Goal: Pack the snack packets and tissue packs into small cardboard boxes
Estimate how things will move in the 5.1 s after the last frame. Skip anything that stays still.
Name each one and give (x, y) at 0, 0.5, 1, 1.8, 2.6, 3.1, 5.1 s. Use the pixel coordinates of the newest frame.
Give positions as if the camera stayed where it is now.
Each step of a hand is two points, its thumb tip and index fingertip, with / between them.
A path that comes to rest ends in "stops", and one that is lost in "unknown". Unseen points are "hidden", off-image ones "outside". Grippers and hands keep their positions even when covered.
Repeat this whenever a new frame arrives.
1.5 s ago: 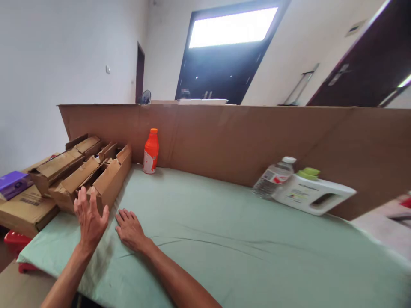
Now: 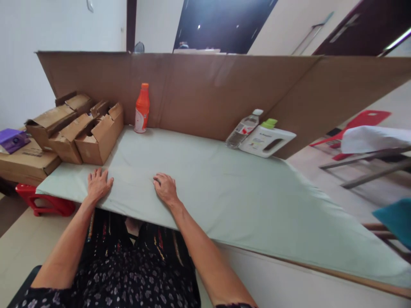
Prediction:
long cardboard box: (101, 139) (101, 139) (105, 141) (94, 144) (99, 146) (96, 144) (95, 132)
white patterned snack packets: hidden hidden hidden (90, 139) (101, 147) (99, 146) (149, 132)
left hand: (111, 179)/(107, 172) (111, 180)/(106, 174) (96, 145)/(93, 136) (85, 156)/(94, 149) (86, 156)/(94, 148) (87, 155)/(95, 148) (85, 142)/(83, 128)
right hand: (156, 182)/(152, 179) (154, 186)/(150, 183) (156, 188)/(151, 185) (92, 132)/(89, 133) (104, 139)/(96, 140) (104, 143)/(97, 146) (137, 120)/(134, 122)

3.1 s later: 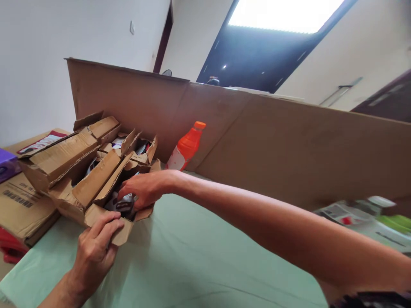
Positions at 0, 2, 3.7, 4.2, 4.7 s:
long cardboard box: (123, 205) (134, 200) (133, 183) (128, 197) (128, 197)
white patterned snack packets: (125, 202) (196, 183) stops
white and red snack packets: (142, 150) (142, 150) (149, 133) (191, 165) (245, 206)
left hand: (105, 233)/(123, 223) (111, 216)/(115, 194) (128, 203)/(128, 199) (113, 204)/(115, 180) (87, 206)/(97, 195)
right hand: (136, 204)/(122, 205) (190, 169)/(183, 170) (155, 121)/(151, 122) unknown

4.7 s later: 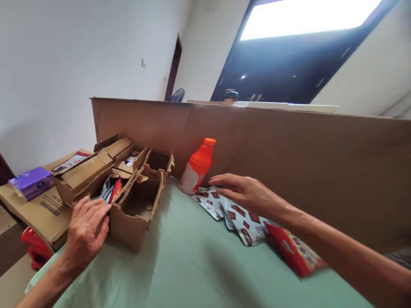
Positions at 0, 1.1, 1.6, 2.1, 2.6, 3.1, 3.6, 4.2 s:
long cardboard box: (103, 195) (100, 209) (95, 207) (102, 196) (103, 201) stops
long cardboard box: (83, 175) (83, 175) (83, 175) (83, 175) (83, 175) (83, 177) (72, 181) (84, 183)
bunch of red snack packets: (112, 188) (103, 199) (117, 157) (255, 204) (244, 247) stops
left hand: (104, 216)/(112, 207) (97, 221)/(96, 217) (102, 224)/(83, 206) (110, 227)/(81, 208) (99, 223)/(76, 205) (103, 225)/(86, 208) (83, 200)/(68, 185) (88, 198)/(57, 184)
right hand: (216, 188)/(204, 188) (105, 190)/(105, 194) (144, 141)/(139, 146) (276, 183)/(272, 188) (202, 173)/(195, 175) (113, 157)/(108, 154) (97, 169)/(96, 171) unknown

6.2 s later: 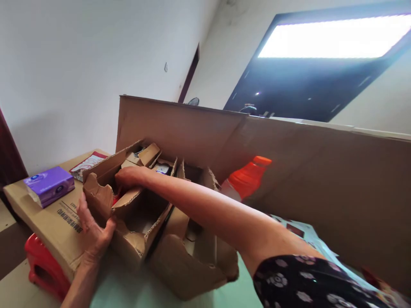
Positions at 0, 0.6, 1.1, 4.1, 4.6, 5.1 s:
long cardboard box: (112, 184) (113, 176) (104, 178) (94, 155) stops
red and orange snack packet: (118, 196) (262, 182) (344, 273) stops
left hand: (111, 212)/(81, 192) (115, 206)/(81, 186) (114, 207)/(77, 188) (171, 161)/(165, 157) unknown
right hand: (122, 187)/(119, 189) (309, 186)/(282, 187) (267, 199)/(249, 197) (356, 269)/(325, 249) (362, 276)/(333, 253) (358, 277)/(326, 252)

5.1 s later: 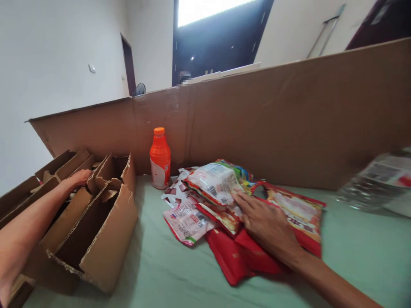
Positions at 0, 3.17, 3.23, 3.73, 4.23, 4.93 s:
purple tissue pack: hidden hidden hidden (114, 155) (311, 299) outside
left hand: (98, 180)/(97, 176) (88, 200)/(86, 195) (88, 200)/(86, 195) (85, 189)/(85, 182) outside (176, 297)/(165, 258)
right hand: (243, 209)/(228, 196) (88, 183)/(90, 179) (89, 182)/(90, 179) (142, 149)/(143, 154) (301, 252)/(304, 261) outside/(393, 307)

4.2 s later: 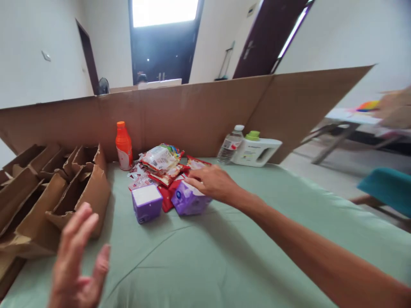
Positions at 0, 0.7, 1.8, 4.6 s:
long cardboard box: (80, 198) (80, 198) (80, 198) (178, 276)
purple tissue pack: (190, 198) (194, 206) (194, 206) hidden
left hand: (95, 246)/(88, 216) (138, 223)/(131, 205) (87, 299)/(52, 260) (143, 287)/(133, 227)
right hand: (187, 179)/(190, 184) (215, 220)/(217, 195) (222, 227)/(214, 218) unknown

